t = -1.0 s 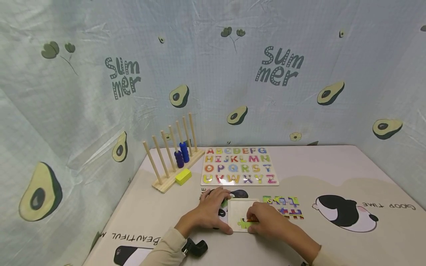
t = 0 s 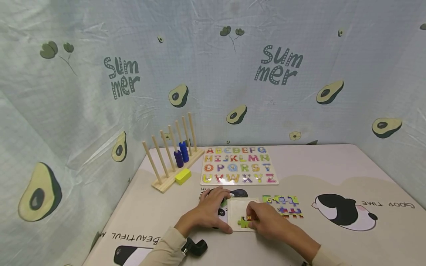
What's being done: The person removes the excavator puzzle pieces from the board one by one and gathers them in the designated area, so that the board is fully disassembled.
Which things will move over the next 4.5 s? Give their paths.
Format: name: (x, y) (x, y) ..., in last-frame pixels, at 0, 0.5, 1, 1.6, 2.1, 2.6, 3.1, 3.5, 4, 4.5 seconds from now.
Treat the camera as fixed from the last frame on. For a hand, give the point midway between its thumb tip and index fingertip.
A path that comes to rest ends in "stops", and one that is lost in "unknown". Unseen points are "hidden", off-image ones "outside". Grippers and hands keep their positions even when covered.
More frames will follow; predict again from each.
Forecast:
light green jigsaw piece: (244, 222) (258, 219) (282, 223) (284, 226) stops
green and red corner jigsaw piece: (255, 221) (255, 221) (255, 221) (255, 221) (255, 221) (255, 221) (255, 221) (254, 221) (256, 220) (288, 212)
right hand: (245, 221) (260, 214) (281, 218) (284, 222) (278, 222) (277, 225) (252, 221) (250, 224) (253, 216) (282, 212)

